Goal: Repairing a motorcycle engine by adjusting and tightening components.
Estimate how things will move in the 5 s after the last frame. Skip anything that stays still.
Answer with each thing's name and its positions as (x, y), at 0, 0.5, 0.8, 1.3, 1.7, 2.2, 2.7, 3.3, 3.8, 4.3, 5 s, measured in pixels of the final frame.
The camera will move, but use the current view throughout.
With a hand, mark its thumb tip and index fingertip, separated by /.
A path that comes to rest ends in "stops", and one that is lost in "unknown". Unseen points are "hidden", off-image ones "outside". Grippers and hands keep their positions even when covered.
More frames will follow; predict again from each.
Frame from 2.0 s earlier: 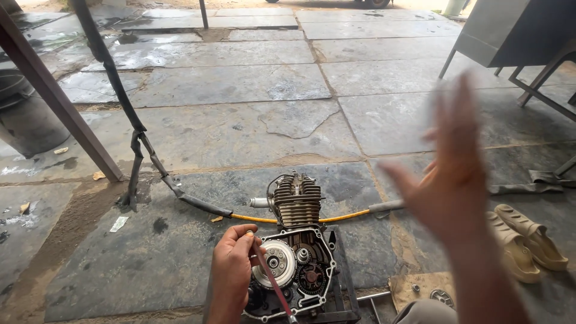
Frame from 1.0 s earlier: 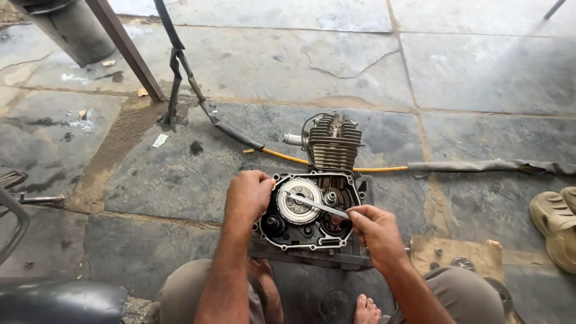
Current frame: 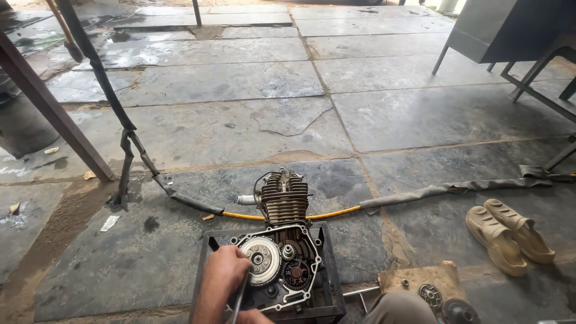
metal ring wrench: (239, 298) (285, 295) (286, 277) (249, 314) (294, 269) (294, 270) (265, 305) (289, 251) (288, 253) (255, 312) (293, 266)
left hand: (246, 264)/(244, 261) (254, 266)/(254, 265) (253, 267)/(254, 264) (250, 273)/(251, 267) (261, 260)/(260, 261) (266, 264)/(265, 266) (262, 265)/(263, 256) (262, 250)/(256, 254) (263, 253)/(258, 257) (264, 255)/(262, 256) (264, 268)/(265, 268)
right hand: (275, 321)/(270, 321) (300, 292)/(293, 290) (298, 284)/(296, 280) outside (313, 275)/(313, 268) (304, 268)/(308, 270) (263, 308)/(254, 306) (299, 252)/(302, 253) (297, 253)/(303, 253) (257, 295)/(249, 296) (297, 268)/(300, 269)

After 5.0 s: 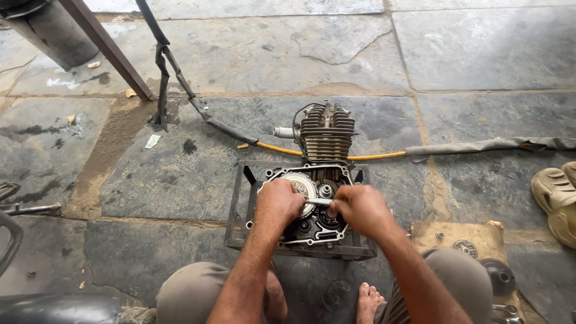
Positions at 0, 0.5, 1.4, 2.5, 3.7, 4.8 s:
metal ring wrench: (328, 202) (308, 222) (329, 181) (331, 189) (319, 197) (268, 236)
left hand: (298, 200)/(298, 200) (289, 179)/(289, 175) (291, 180)/(289, 180) (290, 181)/(289, 183) (277, 187)/(275, 187) (281, 186)/(281, 182)
right hand: (331, 205)/(335, 207) (303, 216)/(297, 220) (358, 179)/(357, 178) (361, 189)/(358, 188) (347, 198)/(344, 197) (259, 239)/(252, 244)

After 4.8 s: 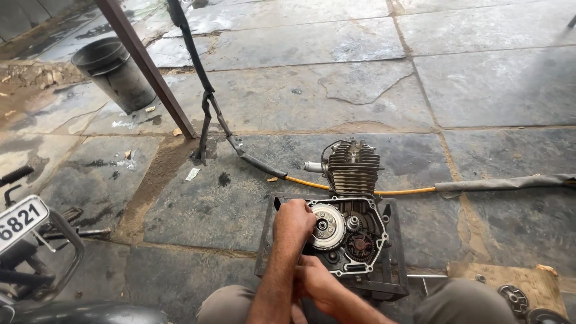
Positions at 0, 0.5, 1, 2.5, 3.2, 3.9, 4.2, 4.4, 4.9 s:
metal ring wrench: (298, 265) (355, 250) (360, 243) (358, 238) (356, 238) (355, 241) (355, 237) (359, 225) (378, 216)
left hand: (310, 216)/(310, 213) (318, 218)/(307, 218) (311, 219)/(313, 216) (321, 218)/(310, 218) (312, 224)/(313, 219) (310, 232)/(308, 229) (316, 227)/(307, 225) (312, 228)/(313, 226) (316, 220)/(319, 219)
right hand: (289, 267)/(282, 272) (344, 264)/(342, 271) (348, 254)/(345, 262) (349, 256)/(347, 258) (346, 254)/(342, 256) (344, 254)/(341, 260) (347, 250)/(343, 256) (359, 240)/(346, 238) (388, 234)/(359, 223)

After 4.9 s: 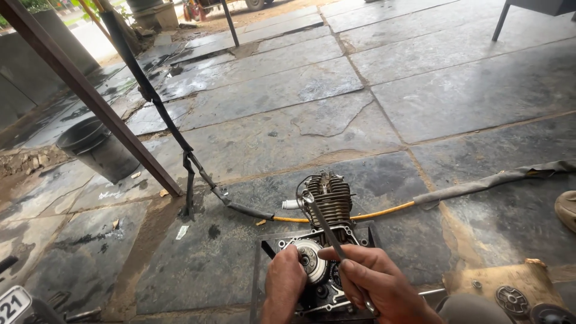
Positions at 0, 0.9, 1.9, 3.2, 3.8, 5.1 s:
metal ring wrench: (337, 247) (338, 256) (346, 247) (345, 256) (345, 258) (523, 219)
left hand: (294, 260)/(298, 258) (296, 263)/(289, 264) (304, 272)/(299, 272) (306, 267)/(298, 268) (304, 272)/(299, 270) (323, 269)/(308, 249)
right hand: (347, 262)/(322, 256) (343, 265)/(335, 267) (352, 263)/(344, 262) (350, 267)/(342, 270) (350, 267)/(342, 271) (510, 235)/(497, 231)

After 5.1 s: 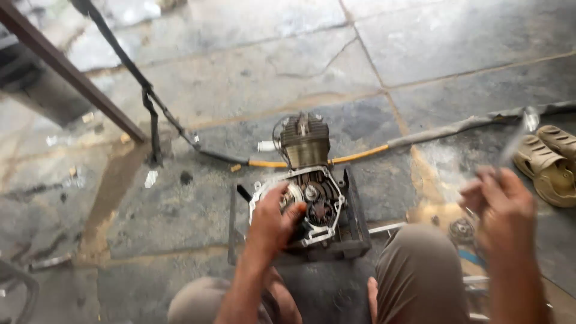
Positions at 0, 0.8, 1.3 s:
metal ring wrench: (503, 162) (409, 173) (311, 222)
left hand: (304, 206)/(289, 187) (260, 80)/(255, 76) (270, 196)/(264, 191)
right hand: (487, 177)/(475, 173) (411, 184)/(396, 184) (316, 221)/(315, 224)

